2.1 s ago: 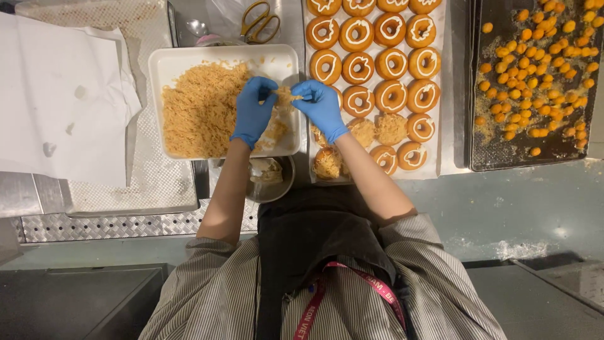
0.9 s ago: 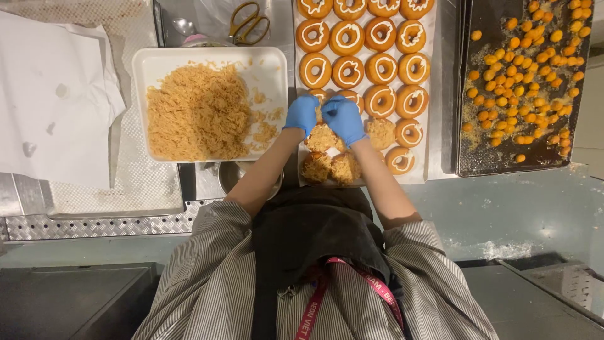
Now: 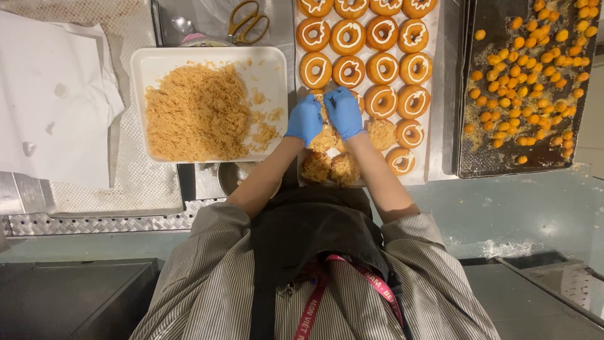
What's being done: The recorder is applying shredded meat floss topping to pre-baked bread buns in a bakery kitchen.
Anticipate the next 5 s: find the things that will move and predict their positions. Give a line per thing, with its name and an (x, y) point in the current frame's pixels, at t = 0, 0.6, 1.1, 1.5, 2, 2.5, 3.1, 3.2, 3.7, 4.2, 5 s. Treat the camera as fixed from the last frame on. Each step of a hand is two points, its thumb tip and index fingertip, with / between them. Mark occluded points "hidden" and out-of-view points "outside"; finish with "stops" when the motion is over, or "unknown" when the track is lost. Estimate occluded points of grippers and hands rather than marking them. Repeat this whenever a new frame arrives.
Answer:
clump of meat floss: hidden hidden hidden hidden hidden hidden hidden (249, 121) (262, 125) (302, 112) (350, 106)
left hand: (317, 113)/(318, 111) (314, 116)/(316, 110) (280, 152)/(274, 155) (260, 146)/(257, 151) (252, 150)/(239, 142) (232, 150)/(220, 137) (214, 137)/(209, 120) (216, 138)/(212, 122) (253, 132)/(251, 115) (295, 115)/(296, 105) (346, 110)/(350, 102)
right hand: (324, 101)/(325, 95) (328, 108)/(327, 100) (270, 120)/(265, 117) (307, 98)/(305, 89) (274, 100)/(262, 89) (258, 117)/(248, 106) (247, 126)/(240, 110) (255, 126)/(246, 103) (268, 136)/(253, 114) (301, 119)/(300, 107) (354, 116)/(355, 106)

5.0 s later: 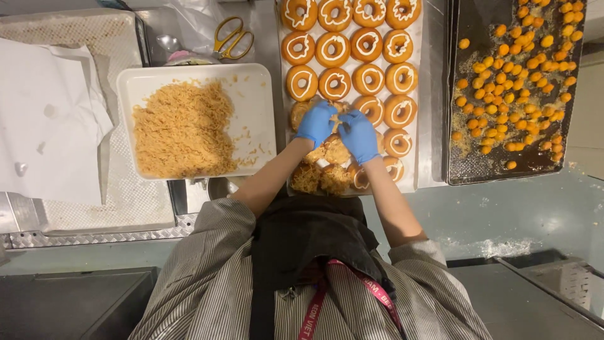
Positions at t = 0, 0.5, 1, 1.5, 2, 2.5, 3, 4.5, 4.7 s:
clump of meat floss: hidden hidden (237, 115) (240, 119) (346, 109) (376, 114) (377, 109) (355, 108) (355, 108)
left hand: (332, 119)/(336, 111) (287, 110)/(283, 97) (241, 131)/(230, 110) (238, 125)/(238, 112) (336, 111)/(342, 97) (368, 110)/(376, 100) (367, 115)/(376, 97) (211, 114)/(210, 105) (226, 133)/(227, 125)
right hand: (340, 125)/(340, 115) (339, 121)/(337, 112) (258, 124)/(244, 100) (252, 125)/(241, 109) (346, 115)/(347, 101) (382, 116)/(382, 105) (381, 116)/(380, 107) (249, 127)/(239, 122) (257, 130)/(245, 123)

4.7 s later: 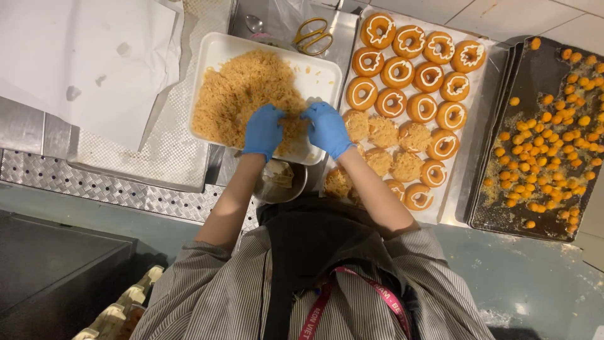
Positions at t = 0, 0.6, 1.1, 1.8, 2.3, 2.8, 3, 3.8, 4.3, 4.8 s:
clump of meat floss: (293, 126) (299, 135) (316, 132) (443, 138) (434, 131) (444, 141) stops
clump of meat floss: hidden hidden hidden hidden hidden hidden hidden (284, 138) (283, 140) (297, 140)
left hand: (279, 119)/(283, 111) (291, 141)/(292, 119) (308, 136)/(311, 125) (427, 135)/(436, 130) (418, 137)/(418, 136) (367, 134)/(368, 128) (277, 127)/(267, 114) (277, 122)/(278, 106) (268, 121)/(272, 115) (297, 147)/(292, 128)
right hand: (309, 125)/(301, 115) (311, 143)/(301, 114) (320, 140)/(316, 125) (436, 148)/(444, 135) (429, 140)/(433, 132) (432, 134)/(439, 127) (411, 119)/(414, 114) (293, 124)/(290, 117) (306, 130)/(289, 126) (305, 146)/(294, 123)

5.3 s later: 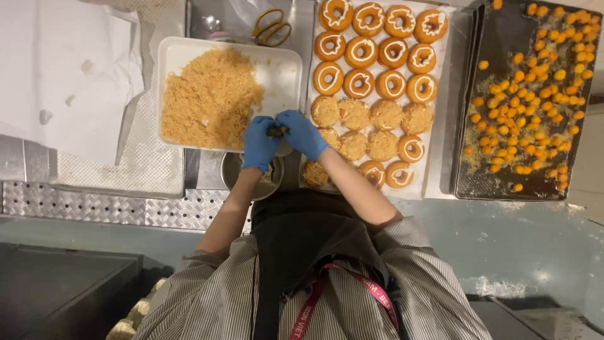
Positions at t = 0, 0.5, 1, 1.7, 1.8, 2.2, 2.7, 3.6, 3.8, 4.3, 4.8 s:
clump of meat floss: (277, 130) (400, 139) (398, 140) (415, 142) stops
clump of meat floss: hidden hidden hidden hidden hidden (248, 136) (266, 130) (276, 132) (308, 119) (379, 169) (382, 172)
left hand: (281, 135)/(278, 126) (392, 138)/(400, 131) (392, 138)/(397, 133) (295, 135)/(293, 124) (261, 139)/(256, 126) (243, 142)/(237, 128) (257, 137)/(255, 125) (273, 135)/(273, 132) (308, 130)/(309, 125) (376, 167)/(378, 165) (377, 169)/(380, 169)
right hand: (289, 134)/(280, 125) (397, 145)/(401, 132) (401, 144)/(405, 135) (391, 131)/(392, 124) (357, 124)/(357, 116) (258, 137)/(256, 128) (276, 133)/(266, 118) (286, 135)/(283, 131) (317, 134)/(316, 128) (384, 172)/(386, 168) (382, 177)/(384, 170)

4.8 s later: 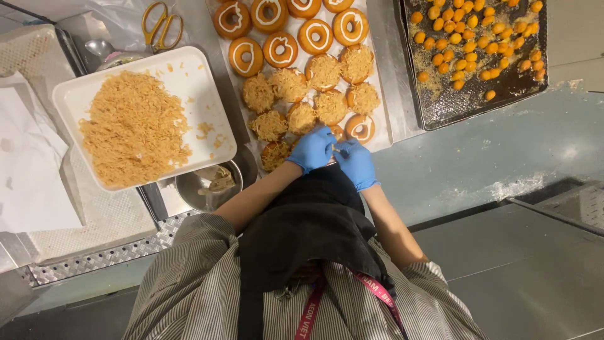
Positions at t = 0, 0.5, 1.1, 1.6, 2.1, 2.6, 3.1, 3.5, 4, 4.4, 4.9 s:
clump of meat floss: hidden hidden (199, 152) (203, 154) (201, 150) (255, 127) (361, 132) (360, 125) (364, 128) (358, 131) (358, 131)
left hand: (328, 146)/(331, 144) (303, 145)/(301, 139) (201, 164)/(187, 151) (207, 163)/(188, 149) (202, 159)/(191, 148) (250, 134)/(244, 123) (354, 133)/(361, 124) (356, 126)/(358, 119) (361, 125)/(362, 123) (352, 125)/(354, 121) (184, 151)/(175, 144)
right hand: (336, 152)/(336, 144) (343, 147)/(341, 136) (199, 141)/(177, 131) (214, 153)/(191, 141) (207, 150)/(194, 142) (261, 131)/(253, 118) (364, 137)/(369, 125) (364, 132)/(368, 123) (370, 129)/(373, 121) (371, 122)/(375, 112) (224, 121)/(208, 101)

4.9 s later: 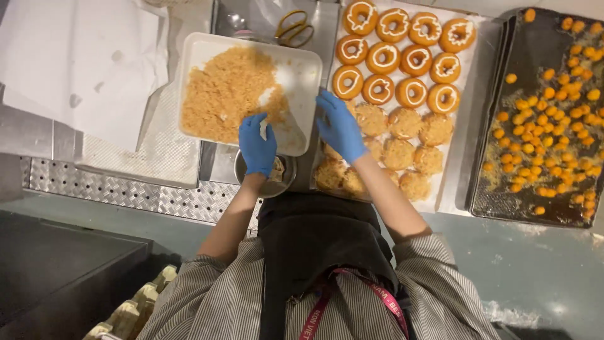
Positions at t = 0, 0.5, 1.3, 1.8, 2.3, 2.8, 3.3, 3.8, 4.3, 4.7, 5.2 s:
clump of meat floss: hidden (269, 115) (274, 119) (276, 127) (273, 134) (277, 134) (282, 128) (354, 87) (349, 75) (344, 77) (344, 77)
left hand: (274, 126)/(271, 117) (271, 131)/(254, 110) (258, 106)/(261, 93) (276, 138)/(261, 113) (264, 134)/(261, 123) (273, 140)/(272, 123) (276, 130)/(278, 118) (344, 87)/(349, 81) (348, 92)/(348, 87) (279, 104)/(270, 87) (263, 126)/(256, 103)
right hand: (322, 120)/(321, 98) (284, 110)/(265, 100) (291, 111)/(268, 99) (289, 133)/(271, 110) (286, 140)/(271, 122) (290, 145)/(276, 124) (289, 132)/(284, 121) (352, 95)/(352, 80) (356, 85)/(356, 77) (300, 85)/(292, 68) (290, 116)/(268, 105)

